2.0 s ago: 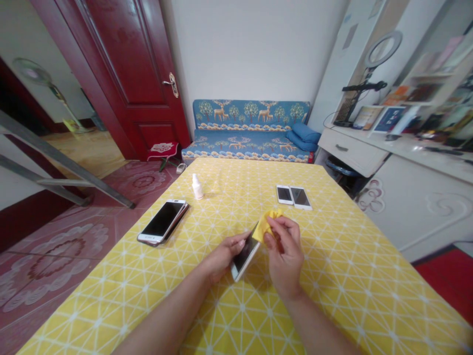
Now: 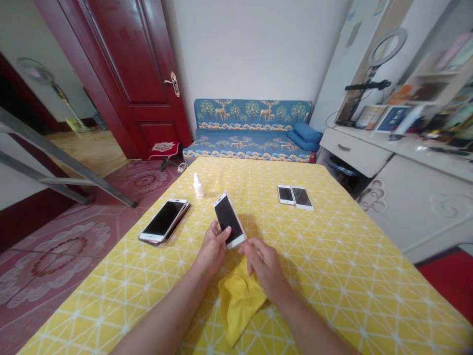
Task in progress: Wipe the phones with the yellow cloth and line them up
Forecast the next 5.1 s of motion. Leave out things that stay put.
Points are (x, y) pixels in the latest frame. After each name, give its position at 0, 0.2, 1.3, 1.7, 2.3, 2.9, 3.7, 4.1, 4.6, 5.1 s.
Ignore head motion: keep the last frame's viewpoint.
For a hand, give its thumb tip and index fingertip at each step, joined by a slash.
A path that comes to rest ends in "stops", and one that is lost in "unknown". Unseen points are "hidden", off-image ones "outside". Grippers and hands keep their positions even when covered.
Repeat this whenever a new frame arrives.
yellow cloth: (240, 299) (241, 298) (241, 298) (241, 298) (241, 298) (237, 293) (266, 275) (291, 257) (254, 256) (276, 218)
white phone with silver back: (230, 221) (239, 224) (319, 201) stops
white phone with pink back: (163, 219) (163, 219) (163, 219) (163, 219) (163, 219) (170, 214) (204, 220) (253, 242) (255, 238) (265, 259)
left hand: (234, 226)/(229, 220) (242, 231)/(238, 220) (260, 251)/(267, 245) (255, 243)/(261, 238) (252, 238)/(256, 235) (178, 227)/(160, 206) (211, 228)/(194, 210) (249, 243)/(258, 239) (242, 237)/(271, 249) (252, 244)/(281, 261)
right hand: (245, 247)/(241, 252) (248, 240)/(250, 234) (331, 207)/(330, 207) (325, 223)/(327, 219) (257, 328)/(253, 292) (247, 328)/(246, 300) (284, 273)/(280, 272) (303, 255)/(300, 246) (262, 282)/(251, 266) (278, 228)/(267, 219)

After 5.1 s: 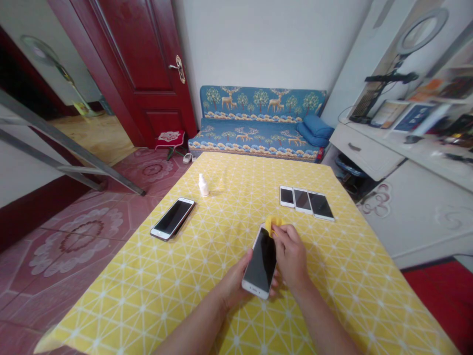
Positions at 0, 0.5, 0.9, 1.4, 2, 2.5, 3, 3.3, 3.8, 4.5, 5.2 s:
yellow cloth: (274, 226) (243, 252) (265, 225) (267, 258) (274, 236) (271, 236) (232, 256) (252, 268) (264, 282) stops
white phone with pink back: (261, 262) (257, 251) (254, 256) (245, 245) (259, 269) (245, 257) (242, 247) (228, 243) (259, 248) (327, 247) (330, 239)
left hand: (250, 247)/(276, 264) (231, 241)/(262, 259) (240, 242)/(268, 257) (236, 239)/(254, 243) (256, 253)/(267, 248) (239, 243)/(264, 267) (233, 237)/(256, 239) (217, 231)/(237, 224) (254, 250)/(248, 227) (262, 253)/(262, 244) (261, 254)/(263, 246)
right hand: (275, 235)/(266, 226) (251, 265)/(239, 259) (268, 237)/(259, 239) (273, 270)/(263, 266) (279, 252)/(272, 243) (271, 240)/(267, 245) (239, 273)/(230, 258) (261, 279)/(253, 278) (260, 263)/(259, 254) (315, 259)/(326, 245) (322, 246)/(325, 235)

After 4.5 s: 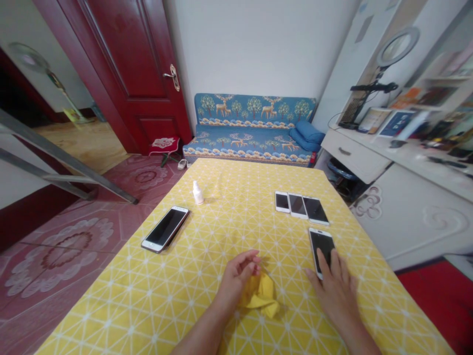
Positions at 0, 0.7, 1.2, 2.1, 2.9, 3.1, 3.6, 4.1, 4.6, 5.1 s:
yellow cloth: (263, 297) (263, 297) (249, 296) (252, 287) (269, 272) (271, 264) (238, 272) (247, 240) (235, 273) (248, 238)
white phone with pink back: (324, 253) (326, 244) stops
white phone with red-brown case: (165, 228) (165, 228) (165, 228) (172, 223) (238, 249) (246, 254) (249, 251) (250, 276) (237, 251) (250, 275)
left hand: (258, 263)/(259, 253) (258, 263)/(259, 255) (244, 260)/(247, 252) (178, 238)/(162, 216) (226, 241)/(248, 247) (235, 245)/(255, 251) (241, 252)/(254, 262) (246, 256)/(261, 261) (229, 245)/(253, 254) (237, 253)/(262, 259)
right hand: (313, 266)/(323, 251) (318, 252)/(321, 240) (256, 301)/(249, 273) (252, 295)/(245, 269) (273, 262)/(273, 249) (278, 253)/(278, 242) (249, 269)/(241, 259) (254, 244)/(249, 229) (247, 282)/(235, 273) (256, 242)/(247, 237)

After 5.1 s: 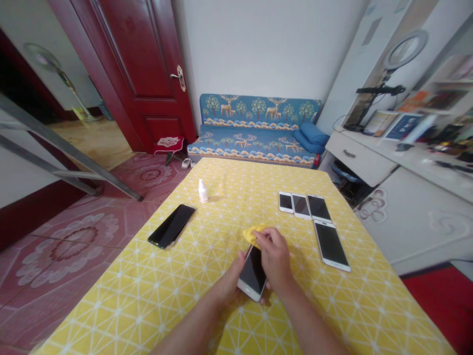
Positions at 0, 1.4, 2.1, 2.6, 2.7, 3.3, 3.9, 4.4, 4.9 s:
yellow cloth: (253, 235) (233, 255) (231, 278) (254, 303) (254, 303) (254, 303) (254, 303) (243, 264) (244, 259)
white phone with red-brown case: (255, 270) (250, 247) (232, 242) (267, 250) (278, 247) (298, 244) (309, 240) stops
left hand: (242, 249)/(265, 256) (237, 250)/(252, 250) (225, 244)/(243, 233) (258, 265)/(257, 241) (259, 267)/(260, 244) (258, 262)/(266, 254) (257, 261)/(265, 254) (236, 243)/(239, 237) (178, 228)/(163, 208)
right hand: (260, 240)/(251, 234) (241, 257)/(231, 246) (241, 282)/(231, 275) (273, 262)/(278, 246) (286, 258)/(289, 244) (284, 258)/(286, 240) (291, 253)/(289, 241) (248, 269)/(243, 268) (247, 262)/(245, 266)

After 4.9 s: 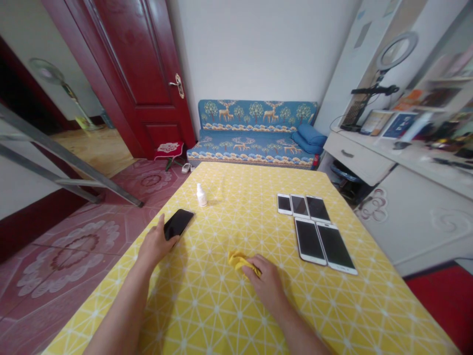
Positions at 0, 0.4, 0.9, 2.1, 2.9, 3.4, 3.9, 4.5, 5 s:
yellow cloth: (242, 263) (243, 263) (275, 247) (245, 259) (275, 231) (257, 247) (240, 253) (235, 265) (250, 312)
black phone: (174, 227) (187, 226) (247, 246) (257, 254) (261, 264) (247, 243) (240, 243) (232, 241) (259, 245)
left hand: (177, 233)/(162, 214) (199, 233)/(178, 215) (237, 241)/(248, 238) (245, 247)/(262, 264) (263, 273)/(270, 254) (242, 243)/(246, 237) unknown
right hand: (246, 266)/(244, 270) (246, 265)/(244, 269) (279, 249)/(277, 244) (253, 273)/(243, 258) (283, 239)/(277, 228) (263, 257)/(257, 251) (254, 263)/(246, 249) (250, 272)/(242, 271) (260, 255)/(270, 236)

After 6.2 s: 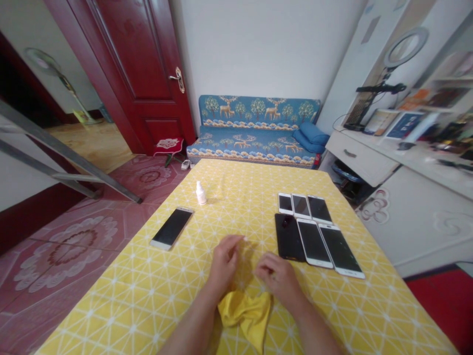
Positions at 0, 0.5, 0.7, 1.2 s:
yellow cloth: (248, 315) (244, 318) (244, 302) (261, 262)
gold phone: (171, 228) (178, 224) (191, 227) (226, 229)
left hand: (238, 245)/(245, 237) (184, 229)/(167, 220) (197, 233)/(174, 219) (229, 234)/(228, 226)
right hand: (257, 269)/(257, 268) (248, 319)/(243, 301) (251, 290)/(248, 290) (266, 251)/(268, 255)

